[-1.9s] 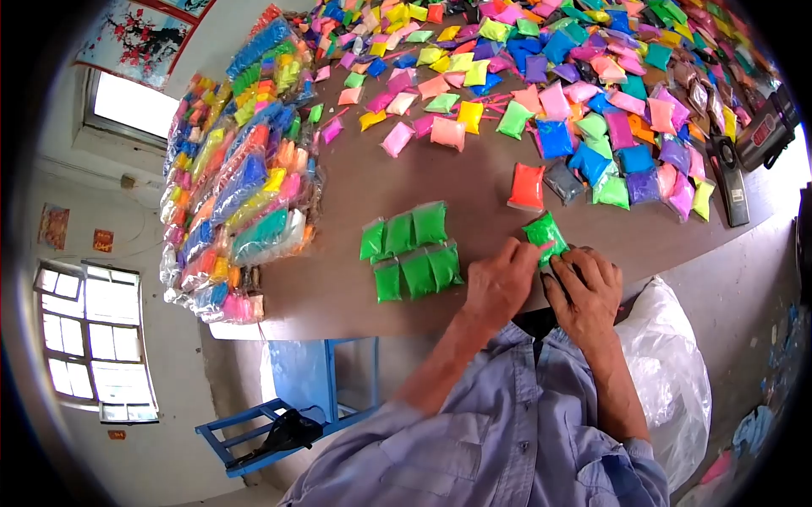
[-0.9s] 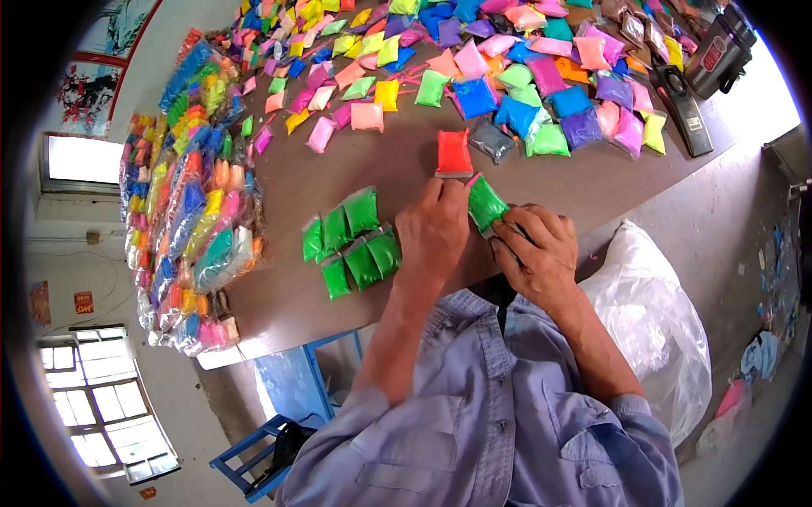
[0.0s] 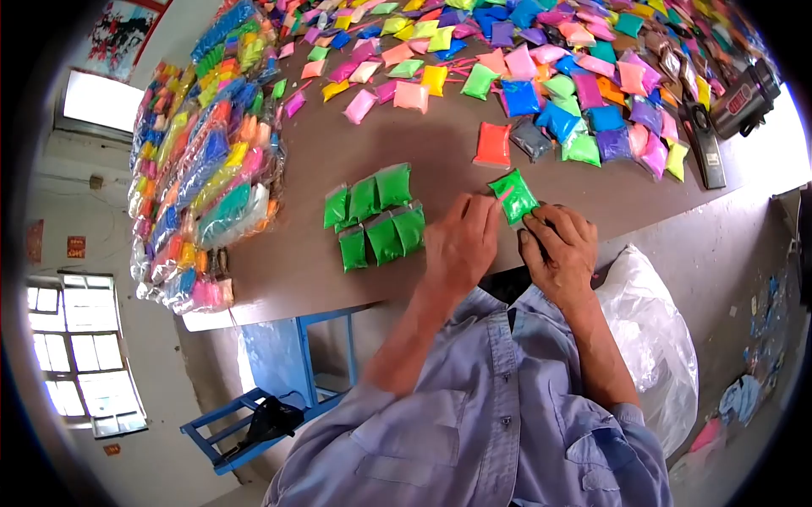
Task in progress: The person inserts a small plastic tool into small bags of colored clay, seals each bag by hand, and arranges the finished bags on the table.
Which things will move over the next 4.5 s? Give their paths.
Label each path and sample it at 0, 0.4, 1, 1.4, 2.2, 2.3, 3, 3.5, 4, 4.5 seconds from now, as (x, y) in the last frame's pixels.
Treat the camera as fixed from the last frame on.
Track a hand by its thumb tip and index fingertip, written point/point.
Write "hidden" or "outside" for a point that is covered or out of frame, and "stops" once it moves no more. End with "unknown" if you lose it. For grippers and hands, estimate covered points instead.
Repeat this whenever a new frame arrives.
green clay bag: (514, 198) (511, 195) (506, 249) (403, 255) (354, 245) (357, 246) (346, 246) stops
pink plastic tool: (502, 196) (324, 228) (308, 237) (300, 240) stops
left hand: (493, 206)/(487, 212) (322, 238)/(323, 242) (303, 245)/(305, 249) (296, 247)/(298, 251) (293, 247)/(296, 250) (294, 249)/(297, 250) (299, 248)/(301, 249) (300, 248)/(305, 251) (302, 237)/(303, 234) (300, 245)/(304, 249)
right hand: (532, 234)/(531, 222) (514, 231)/(517, 200) (515, 275)/(502, 253) (395, 251)/(384, 234) (346, 251)/(334, 235) (354, 266)/(342, 247) (355, 271)/(342, 256) (548, 110)/(549, 99) (688, 38)/(688, 38) (664, 15)/(662, 16)

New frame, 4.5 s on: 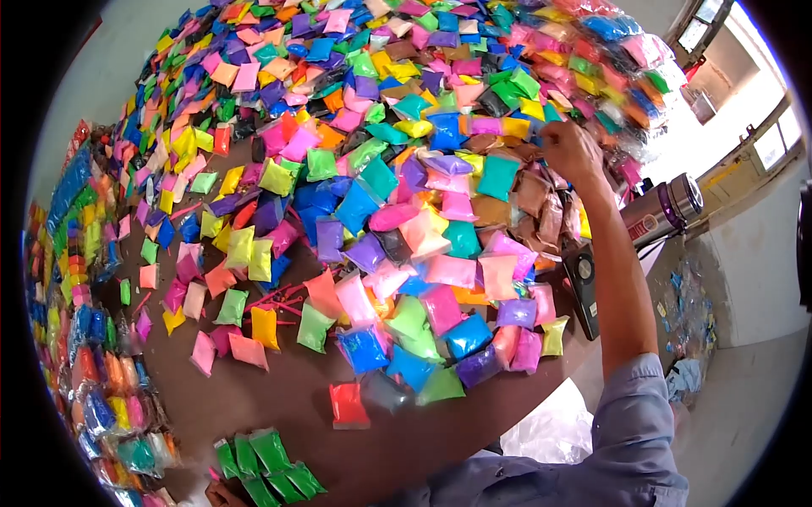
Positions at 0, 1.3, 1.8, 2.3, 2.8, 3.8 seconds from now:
pink plastic tool: (213, 475) (209, 471) (209, 476) (214, 475) (216, 482) (228, 493)
green clay bag: hidden (410, 127) (445, 92) (492, 195) (426, 439) (386, 478)
right hand: (546, 140)/(542, 137) (409, 142)/(404, 124) (443, 99)/(447, 74) (491, 220)/(490, 186) (426, 443)/(420, 424) (385, 475)/(373, 466)

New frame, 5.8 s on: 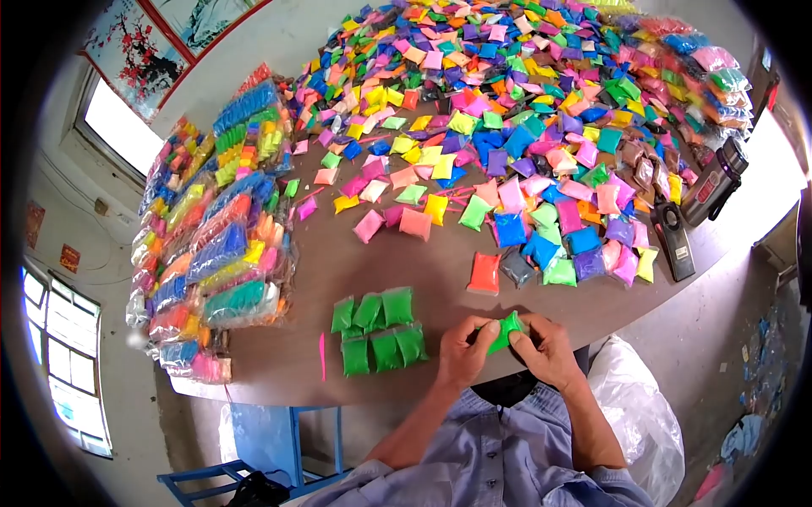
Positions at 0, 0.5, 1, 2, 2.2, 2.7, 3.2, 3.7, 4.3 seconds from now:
green clay bag: (506, 331) (507, 336) (506, 348) (515, 326) (510, 324) (515, 324) (512, 332) (508, 341) (508, 344)
left hand: (495, 326)/(495, 324) (502, 328)/(499, 329) (503, 329)/(501, 331) (512, 338)/(500, 342) (506, 333)/(491, 343) (510, 335)/(497, 338) (506, 332)/(500, 331) stops
right hand: (515, 336)/(516, 329) (513, 337)/(513, 332) (511, 342)/(512, 340) (531, 319)/(524, 319) (525, 317)/(521, 316) (525, 321)/(521, 315) (520, 327)/(517, 323) (515, 327)/(515, 328) (514, 330)/(516, 331)

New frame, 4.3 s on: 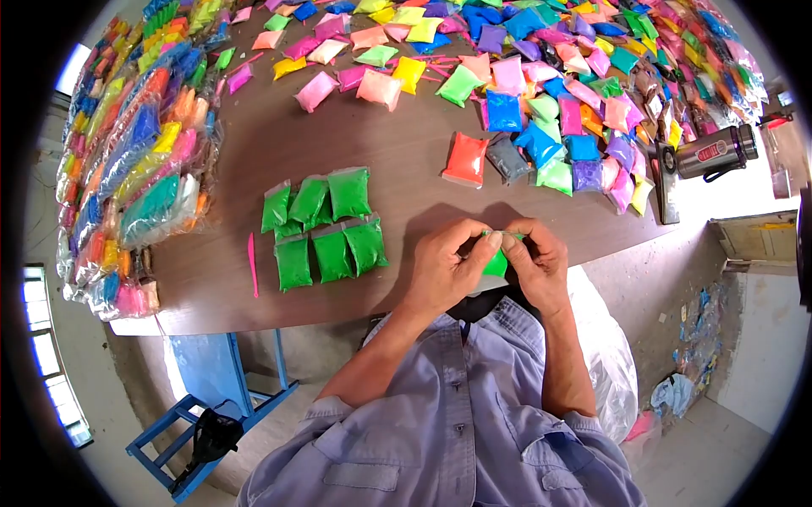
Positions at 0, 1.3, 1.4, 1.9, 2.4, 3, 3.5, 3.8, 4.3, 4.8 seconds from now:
green clay bag: (497, 255) (505, 229) (502, 229) (507, 227) (507, 235) (498, 242) (496, 245) (498, 248) (496, 258) (493, 258)
left hand: (496, 235)/(488, 237) (499, 243)/(478, 253) (498, 241)/(475, 253) (497, 241)/(479, 250) (499, 245)/(483, 248) (492, 239)/(478, 244) (492, 235)/(478, 244) (495, 234)/(480, 243) (494, 233)/(483, 240) (500, 237)/(489, 237)
right hand: (505, 238)/(505, 239) (519, 224)/(507, 226) (510, 230)/(506, 233) (518, 226)/(511, 216) (517, 230)/(507, 226) (510, 231)/(504, 233) (508, 234)/(506, 233) (506, 235)/(504, 234) stops

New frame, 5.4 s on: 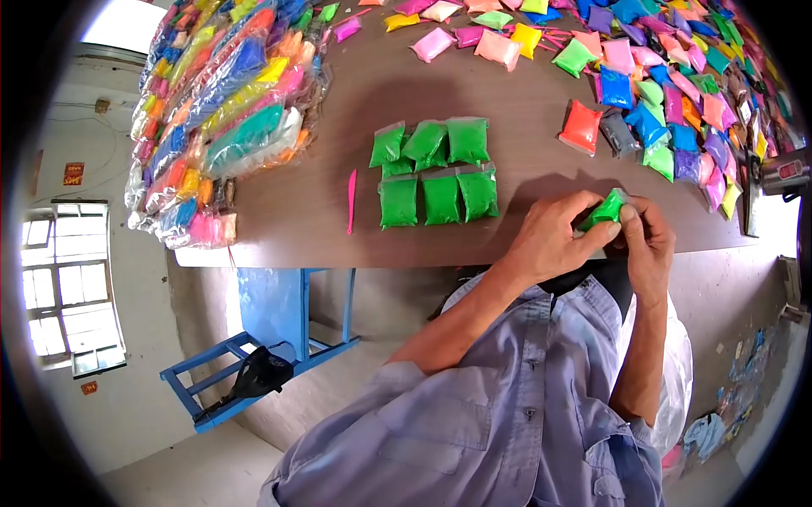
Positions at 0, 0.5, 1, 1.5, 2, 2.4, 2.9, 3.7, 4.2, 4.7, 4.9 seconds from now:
pink plastic tool: (351, 200) (351, 200) (353, 186) (334, 190) (401, 174) (617, 251) (603, 229) (642, 254) (626, 235) (633, 265) (620, 239)
green clay bag: (604, 212) (610, 220) (642, 232) (633, 253) (626, 258) (623, 269) (633, 273) (645, 274) (643, 273) (633, 262) (628, 263)
left hand: (611, 226)/(602, 207) (603, 232)/(597, 213) (353, 195)/(347, 201) (333, 205)/(332, 201) (409, 191)/(412, 185) (608, 259)/(611, 253) (601, 243)/(603, 240) (637, 260)/(637, 256) (620, 244)/(618, 242) (624, 268)/(627, 265) (605, 248)/(608, 246)
right hand: (626, 208)/(616, 204) (628, 212)/(621, 205) (659, 225)/(655, 223) (649, 255)/(647, 261) (640, 262)/(632, 265) (624, 276)/(628, 260) (630, 280)/(638, 267) (638, 279)/(647, 274) (639, 279)/(648, 270) (638, 271)/(640, 263) (631, 270)/(633, 267)

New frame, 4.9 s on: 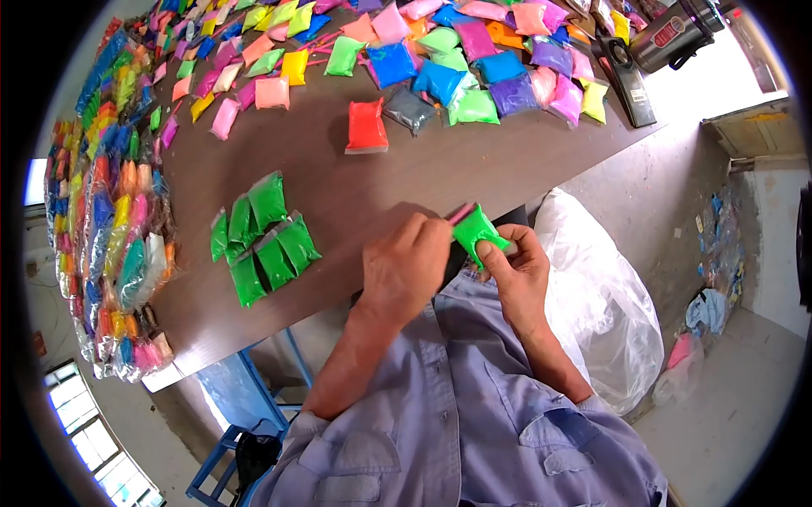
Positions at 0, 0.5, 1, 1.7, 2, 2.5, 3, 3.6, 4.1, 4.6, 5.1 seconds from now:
pink plastic tool: (461, 214) (467, 206) (480, 217) (442, 207) (469, 231) (481, 241) (485, 228) (441, 203) (435, 202) (444, 215) (441, 220)
green clay bag: (478, 236) (475, 233) (480, 233) (470, 229) (466, 223) (459, 218) (452, 215) (450, 228) (447, 231) (451, 237) (449, 240)
left hand: (439, 236)/(440, 233) (455, 221)/(450, 232) (461, 229)/(458, 236) (427, 224)/(424, 229) (451, 246)/(448, 251) (469, 252)/(466, 257) (467, 241)/(457, 251) (428, 217)/(425, 229) (421, 219)/(418, 226) (434, 235)/(429, 239) (427, 227)/(423, 230)
right hand: (483, 243)/(489, 236) (479, 243)/(485, 231) (483, 236)/(491, 230) (488, 233)/(478, 258) (484, 228)/(471, 248) (477, 233)/(469, 247) (471, 236)/(466, 245) (473, 238)/(482, 242) (476, 235)/(486, 244) (470, 210)/(480, 206) (456, 265)/(455, 240)

